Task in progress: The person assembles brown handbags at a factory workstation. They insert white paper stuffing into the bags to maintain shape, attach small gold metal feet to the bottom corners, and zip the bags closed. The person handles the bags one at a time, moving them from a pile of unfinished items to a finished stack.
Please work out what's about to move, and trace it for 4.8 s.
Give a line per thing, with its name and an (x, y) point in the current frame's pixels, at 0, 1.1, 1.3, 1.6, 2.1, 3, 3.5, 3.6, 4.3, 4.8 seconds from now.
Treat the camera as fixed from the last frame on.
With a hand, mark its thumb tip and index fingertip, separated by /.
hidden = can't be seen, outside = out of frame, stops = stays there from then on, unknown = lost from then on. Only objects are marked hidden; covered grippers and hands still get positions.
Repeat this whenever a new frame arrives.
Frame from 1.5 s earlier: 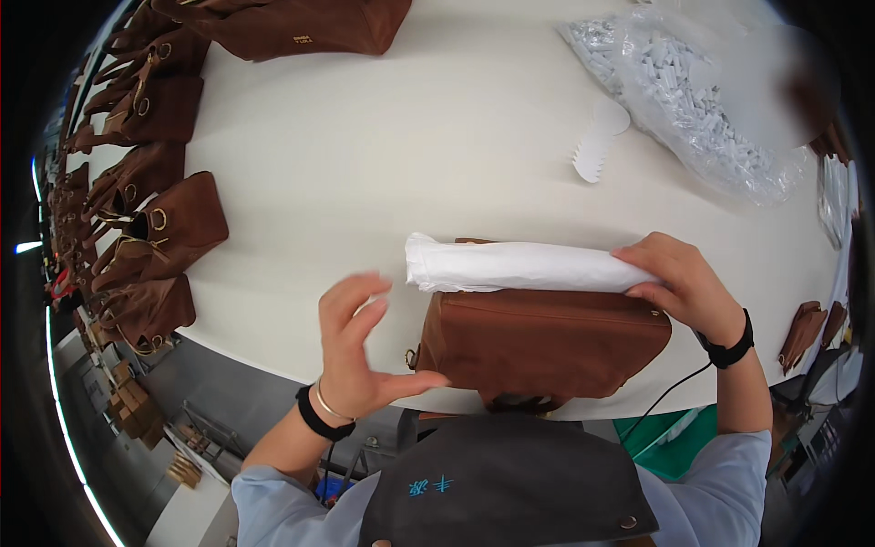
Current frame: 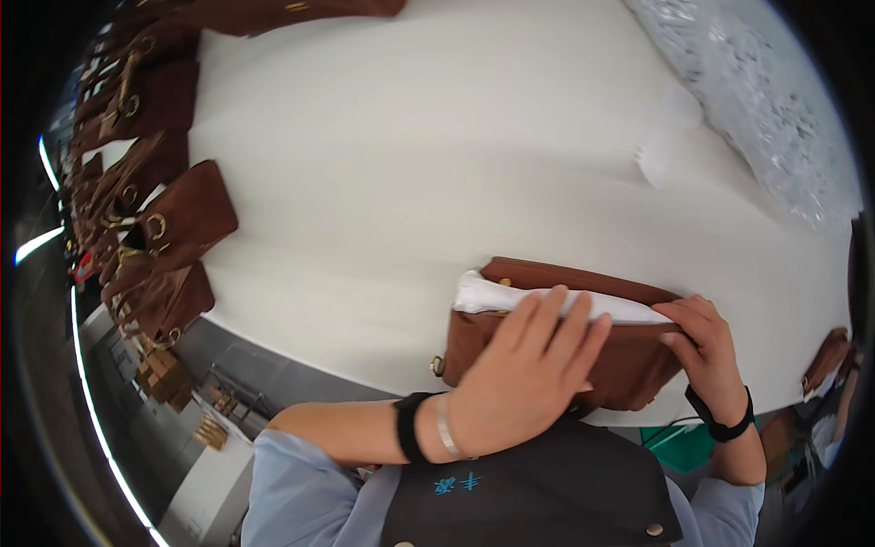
brown handbag: (561, 335) (603, 350) (605, 351) (573, 359) (570, 335) (559, 332) (558, 336) (556, 329) stops
white paper roll: (563, 301) (609, 290) (626, 289) (513, 295) (495, 297) (457, 302) stops
left hand: (574, 374)/(600, 309) (541, 324)/(591, 285) (556, 318)/(604, 280) (591, 296)/(602, 240) (490, 385)/(486, 380) (520, 302)/(561, 274) (536, 309)/(567, 274) (533, 309)/(563, 272) (525, 311)/(557, 272) (518, 326)/(548, 286)
right hand: (666, 340)/(662, 311) (634, 429)/(642, 423) (610, 431)/(613, 416) (596, 343)/(616, 281) (597, 299)/(619, 255) (603, 281)/(625, 255) (613, 292)/(636, 269) (614, 287)/(638, 265) (618, 288)/(642, 269) (620, 290)/(643, 273)

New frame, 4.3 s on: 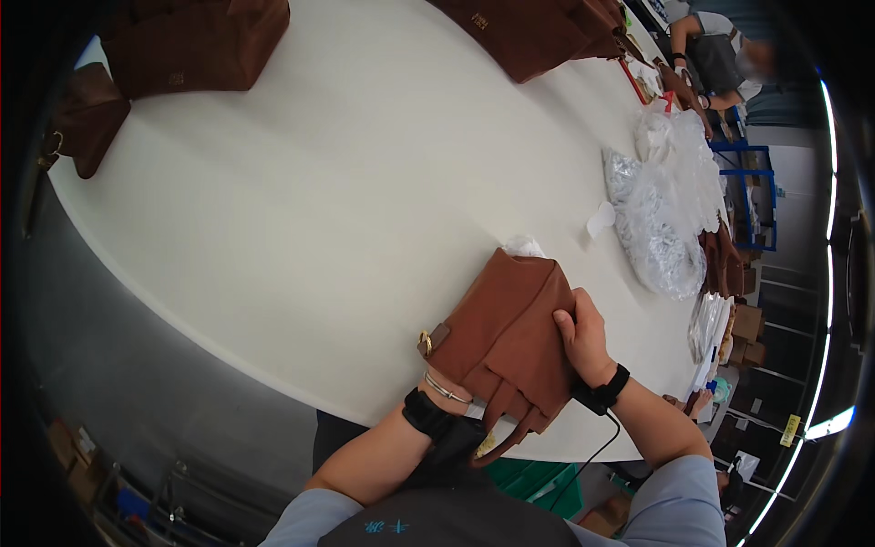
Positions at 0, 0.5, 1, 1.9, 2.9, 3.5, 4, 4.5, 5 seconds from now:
brown handbag: (503, 335) (506, 332) (506, 329) (500, 323) (509, 345) (496, 293) (524, 309) stops
left hand: (492, 312)/(506, 294) (490, 320)/(507, 298) (483, 306)/(505, 285) (478, 294)/(503, 280) (514, 261)/(522, 247) (489, 208)/(495, 185) (418, 393)/(422, 381) (460, 386)/(477, 374) (517, 403)/(539, 366)
right hand: (552, 310)/(563, 302) (554, 311)/(565, 303) (561, 311)/(569, 306) (557, 308)/(560, 306) (545, 310)/(554, 304) (603, 280)/(602, 268) (525, 384)/(524, 391) (527, 384)/(523, 390) (535, 385)/(537, 390)

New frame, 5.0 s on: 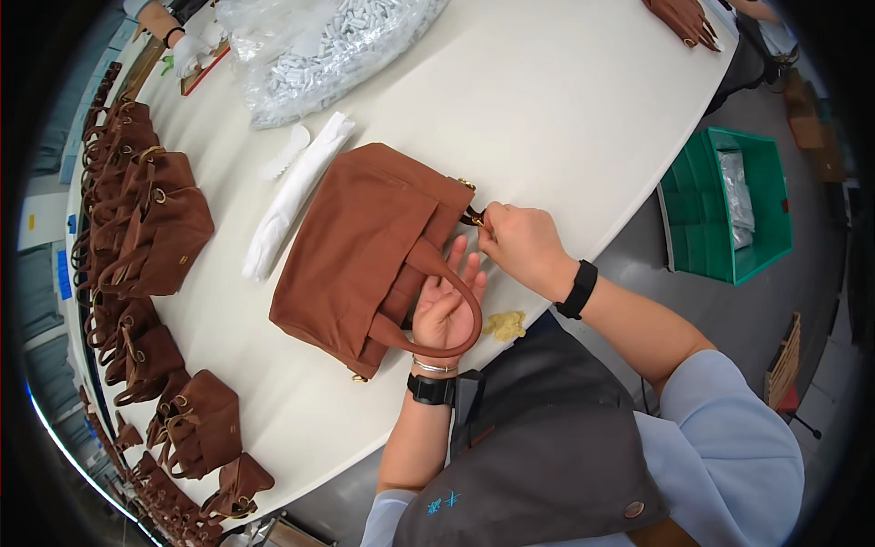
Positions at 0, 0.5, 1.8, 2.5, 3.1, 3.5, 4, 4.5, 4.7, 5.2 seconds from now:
brown handbag: (366, 253) (366, 252) (377, 243) (377, 243) (343, 239) (325, 242) (348, 235) (357, 236) (358, 238) (364, 244)
small white label tag: hidden hidden (439, 339) (398, 300) (385, 294) (354, 294) hidden hidden hidden hidden
left hand: (462, 288)/(444, 239) (471, 257)/(466, 218) (387, 342)/(384, 334) (349, 358)/(337, 333) (328, 324)/(296, 295) (289, 314)/(264, 288) (320, 329)/(313, 299) (338, 325)/(329, 298) (346, 325)/(338, 300) (366, 325)/(360, 306)
right hand: (485, 231)/(495, 229) (484, 230)/(491, 226) (478, 375)/(459, 358) (416, 363)/(409, 327) (406, 363)/(394, 329) (379, 369)/(368, 329) (334, 310)/(333, 277) (336, 313)/(329, 293) (337, 309)/(332, 289) (360, 323)/(343, 306)

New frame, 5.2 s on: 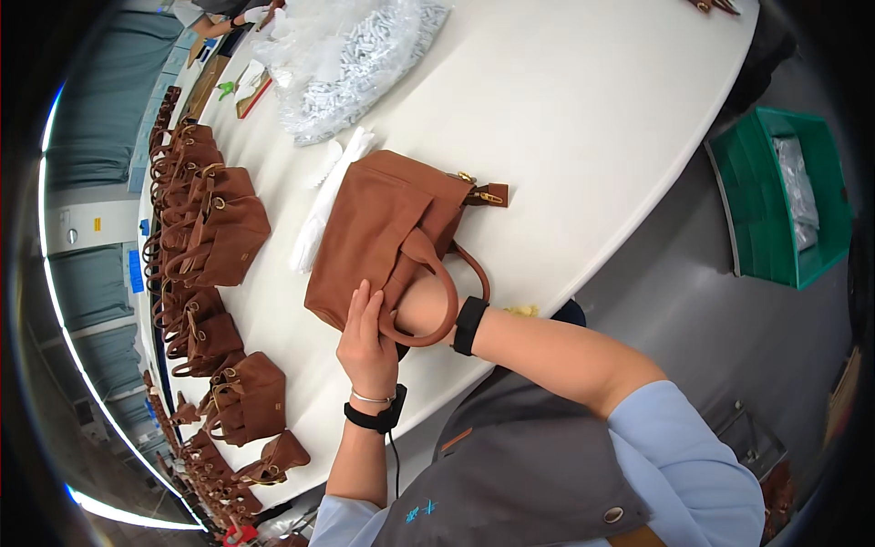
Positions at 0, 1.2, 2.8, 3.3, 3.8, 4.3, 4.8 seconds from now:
left hand: (385, 311)/(377, 293) (400, 317)/(386, 298) (485, 232)/(468, 196) (500, 215)/(479, 196) (476, 201)/(479, 208) (467, 197)/(464, 204) (431, 280)/(423, 272)
right hand: (377, 309)/(364, 293) (402, 315)/(389, 298) (496, 204)/(496, 195) (502, 201)/(498, 200) (504, 176)/(507, 172) (510, 164)/(515, 162) (518, 147)/(525, 149)

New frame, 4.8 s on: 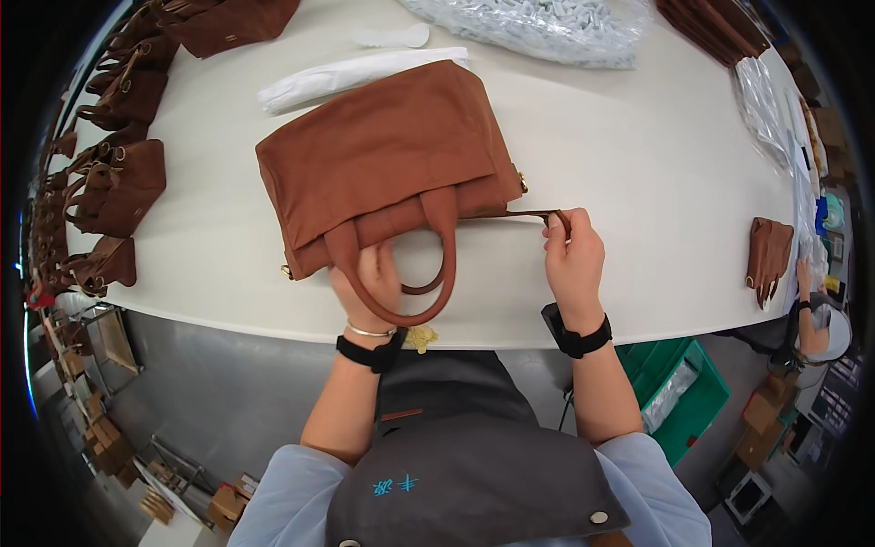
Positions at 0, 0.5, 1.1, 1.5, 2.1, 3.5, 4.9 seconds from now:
brown handbag: (386, 164) (385, 173) (384, 171) (379, 160) (366, 174) (365, 182) (355, 175)
left hand: (380, 238)/(382, 227) (317, 277)/(319, 276) (326, 272)/(322, 270) (332, 270)/(328, 276) (321, 276)/(312, 276) (328, 286)/(314, 287) (330, 267)/(333, 279)
right hand: (554, 219)/(556, 224) (548, 215)/(550, 216) (505, 234)/(504, 215) (482, 218)/(499, 190) (468, 227)/(471, 199) (539, 14)/(530, 10) (339, 290)/(355, 291)

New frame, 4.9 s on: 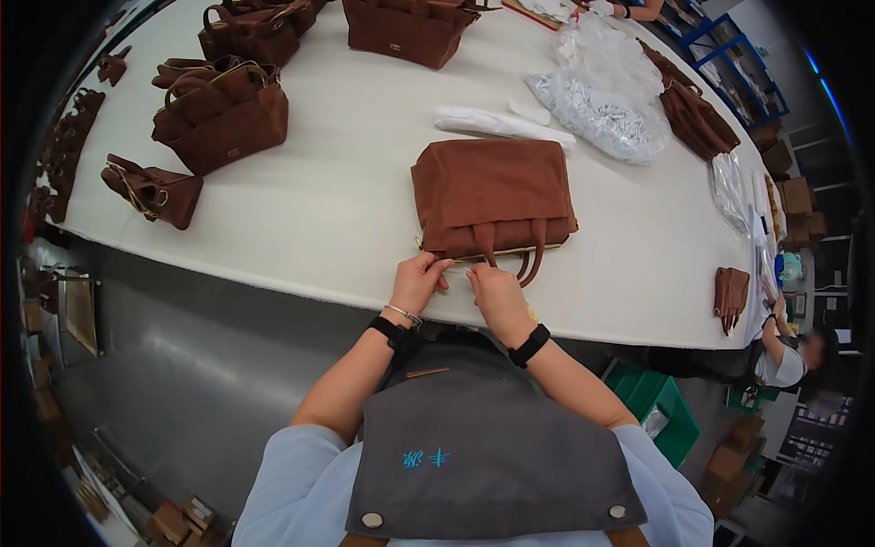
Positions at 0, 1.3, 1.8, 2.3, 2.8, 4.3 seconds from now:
small white zipper-pull sleeve: (465, 272) (456, 263) (444, 262) hidden hidden hidden
left hand: (448, 262)/(445, 273) (442, 262)/(438, 258) (440, 263)/(433, 257) (445, 261)/(450, 208) (425, 245)/(440, 196) (418, 285)/(414, 276)
right hand: (467, 277)/(477, 281) (468, 277)/(472, 258) (560, 260)/(556, 254) (562, 242)/(558, 246) (562, 236)/(554, 231) (535, 269)/(544, 276)

